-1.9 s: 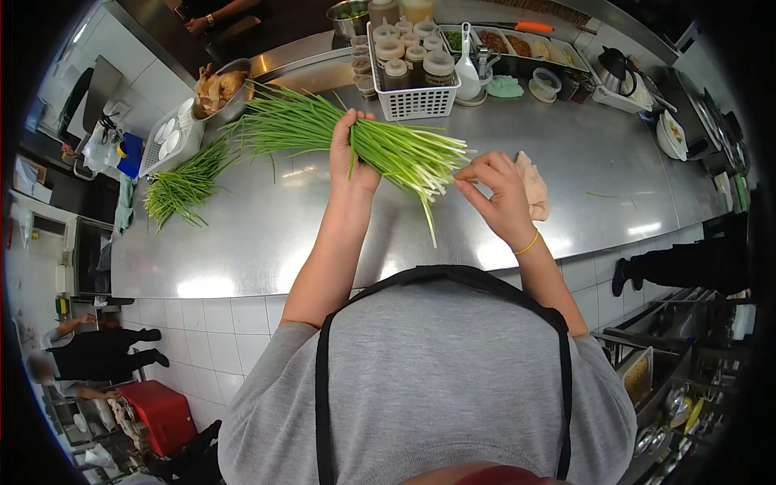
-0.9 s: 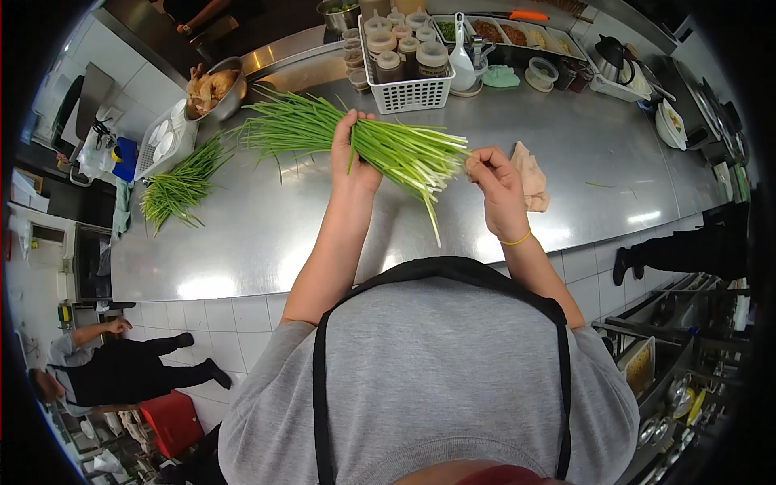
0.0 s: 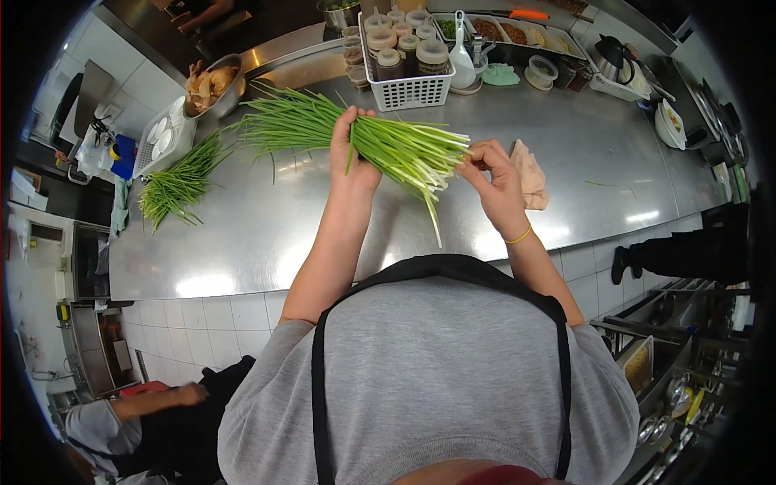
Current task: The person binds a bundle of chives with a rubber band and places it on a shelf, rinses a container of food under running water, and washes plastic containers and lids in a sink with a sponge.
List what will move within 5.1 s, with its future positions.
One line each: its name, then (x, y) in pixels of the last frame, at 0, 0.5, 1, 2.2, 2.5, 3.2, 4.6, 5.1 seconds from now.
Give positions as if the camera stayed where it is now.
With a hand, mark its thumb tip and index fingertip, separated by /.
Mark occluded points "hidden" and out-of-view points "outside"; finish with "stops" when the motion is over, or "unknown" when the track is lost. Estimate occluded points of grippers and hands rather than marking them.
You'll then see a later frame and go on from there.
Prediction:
large bunch of chives: (356, 133) (342, 132) (343, 129) (344, 145) (381, 157) (386, 148) (357, 128) (346, 133)
peach cleaning cloth: (530, 176) (530, 176) (530, 176) (530, 176) (530, 176) (530, 176) (530, 176) (537, 158)
yellow rubber band: (519, 236) (557, 226) (537, 236) (565, 162) (571, 139) (502, 168) (554, 203) (556, 222)
left hand: (351, 107)/(352, 113) (333, 106)/(335, 112) (332, 102)/(335, 106) (338, 124)/(340, 127) (388, 135)/(391, 138) (396, 132)/(406, 129) (385, 141)/(385, 122) (377, 141)/(361, 110)
right hand: (459, 168)/(461, 165) (548, 143)/(546, 142) (466, 177)/(472, 164) (605, 141)/(607, 165) (493, 29)/(504, 42) (421, 138)/(431, 142) (507, 161)/(506, 155) (511, 182)/(514, 157)

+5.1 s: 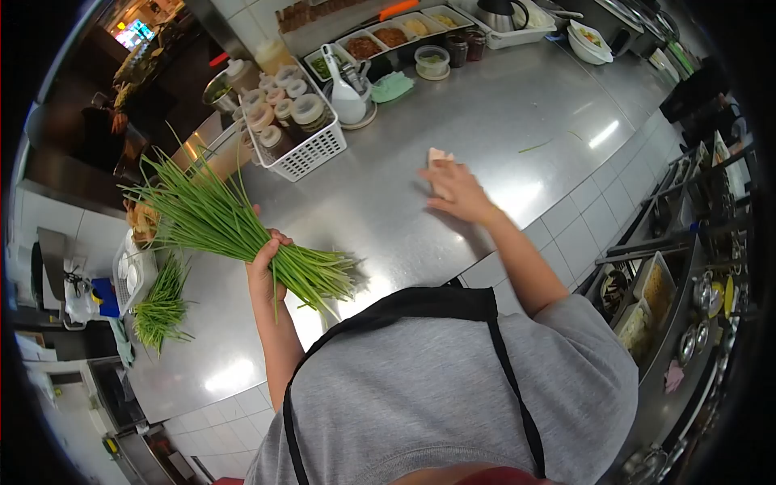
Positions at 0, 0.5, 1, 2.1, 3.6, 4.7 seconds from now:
large bunch of chives: (252, 242) (251, 229) (260, 196) (287, 207) (263, 205) (386, 111)
peach cleaning cloth: (441, 172) (600, 149) (400, 153) (603, 145) (462, 111) (533, 52)
yellow rubber band: (495, 219) (596, 184) (455, 192) (612, 182) (497, 154) (541, 80)
left hand: (278, 241)/(259, 210) (280, 227)/(258, 196) (294, 197)/(272, 167) (317, 206)/(292, 184) (282, 193)/(253, 173) (411, 111)/(372, 97)
right hand: (432, 201)/(425, 175) (599, 151)/(599, 141) (416, 161)/(416, 159) (600, 155)/(597, 147) (467, 120)/(461, 112) (534, 58)/(531, 53)

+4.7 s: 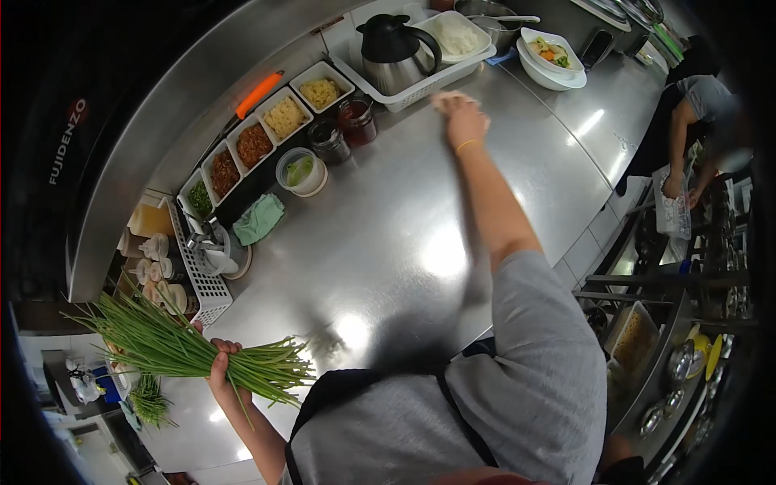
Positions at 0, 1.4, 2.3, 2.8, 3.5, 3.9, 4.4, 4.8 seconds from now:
large bunch of chives: (206, 358) (177, 445) (178, 423) (191, 414) (182, 412) (166, 430) (171, 414) (169, 415)
peach cleaning cloth: (452, 104) (401, 324) stops
yellow rubber band: (468, 144) outside (258, 412) (261, 406) (254, 408) (223, 431) (229, 416) (218, 436)
left hand: (225, 354)/(199, 324) (202, 432)/(195, 426) (189, 415)/(190, 405) (201, 393)/(200, 388) (193, 397)/(193, 390) (223, 439)/(208, 436) (222, 443)/(216, 444) (224, 440)/(217, 441)
right hand: (456, 111)/(453, 103) (218, 467)/(177, 430) (232, 423)/(221, 401) (241, 419)/(213, 385) (227, 405)/(194, 383) (173, 411)/(171, 402) (174, 396)/(176, 383) (169, 399)/(171, 381)

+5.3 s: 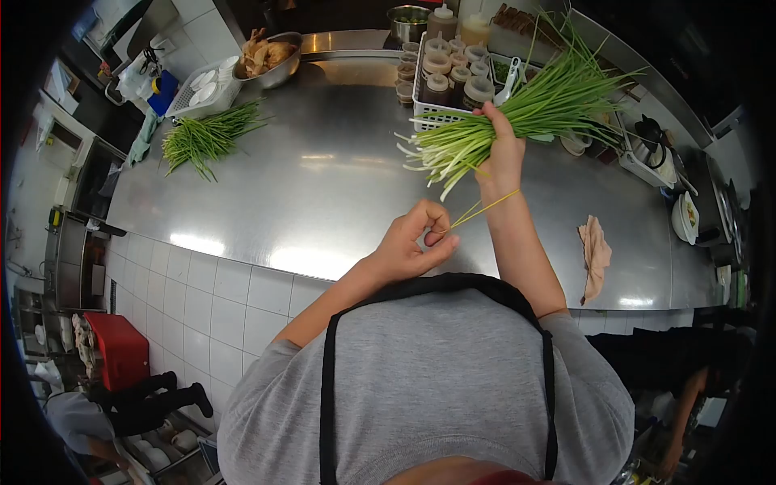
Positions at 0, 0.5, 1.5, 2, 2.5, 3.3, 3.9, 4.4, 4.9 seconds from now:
large bunch of chives: (517, 118) (532, 128) (425, 212) (412, 213) (419, 216) stops
yellow rubber band: (480, 210) (457, 200) (510, 235) (489, 236) (539, 227) (646, 267) (546, 244) (623, 287) (561, 248)
left hand: (448, 234)/(441, 228) (409, 191)/(396, 203) (458, 225)/(463, 155) (423, 234)/(437, 174) (433, 243)/(453, 182) (389, 194)/(384, 122) (427, 219)/(421, 163) (440, 248)/(441, 188) (245, 128)/(232, 119)
right hand: (489, 105)/(493, 107) (495, 123)/(507, 123) (459, 217)/(452, 194) (439, 228)/(437, 197) (504, 198)/(501, 192) (643, 179)/(643, 168) (496, 198)/(501, 186) (592, 238)/(597, 234) (502, 198)/(506, 193)

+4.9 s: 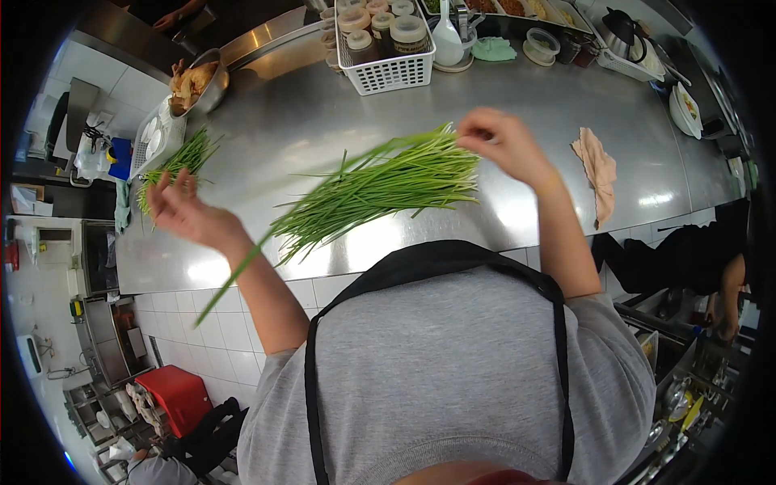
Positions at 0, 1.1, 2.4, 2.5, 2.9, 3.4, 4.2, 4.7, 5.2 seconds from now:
yellow rubber band: (549, 183) (670, 218) (534, 169) (550, 167) (649, 178) (615, 88) (526, 158) (638, 175) (478, 200)
left hand: (166, 188)/(155, 183) (427, 187)/(404, 132) (423, 206)/(400, 151) (422, 206)/(399, 152) (416, 198)/(389, 144) (181, 214)/(121, 212) (413, 208)/(395, 156) (407, 205)/(389, 151) (170, 208)/(148, 208)
right hand: (462, 144)/(465, 136) (662, 125)/(662, 117) (484, 144)/(481, 141) (500, 139)/(500, 136) (625, 102)/(626, 97) outside (477, 139)/(472, 135) (626, 96)/(628, 97) (400, 173)/(403, 168)

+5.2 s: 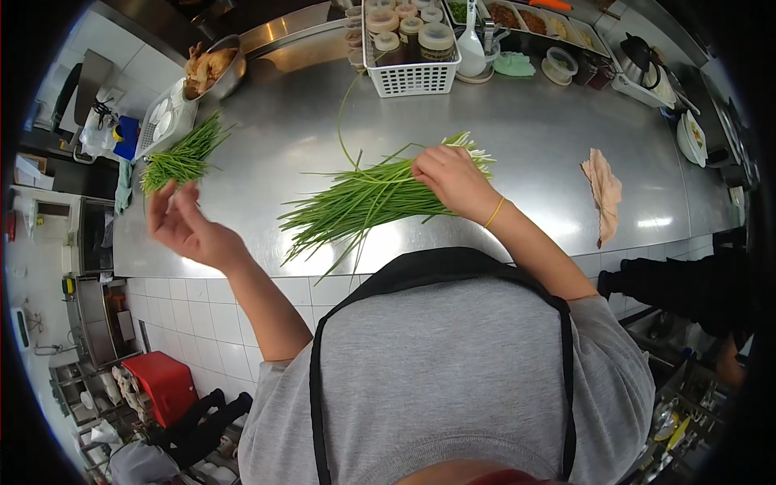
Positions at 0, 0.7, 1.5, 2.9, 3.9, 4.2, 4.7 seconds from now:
large bunch of chives: (387, 194) (394, 192) (394, 189) (396, 172) (424, 172) (438, 161) (460, 122)
yellow rubber band: (495, 212) (530, 209) (508, 245) (486, 214) (471, 201) (483, 193) (500, 169)
left hand: (184, 191)/(160, 189) (406, 203)/(399, 189) (431, 210)/(426, 145) (426, 167)/(413, 134) (443, 184)/(434, 132) (436, 169)/(444, 124) (486, 184)/(479, 175)
right hand: (421, 178)/(424, 174) (470, 171)/(469, 168) (447, 223)/(439, 218) (437, 168)/(429, 155) (432, 141)/(423, 138) (441, 127)/(436, 123) (467, 89)/(465, 89)

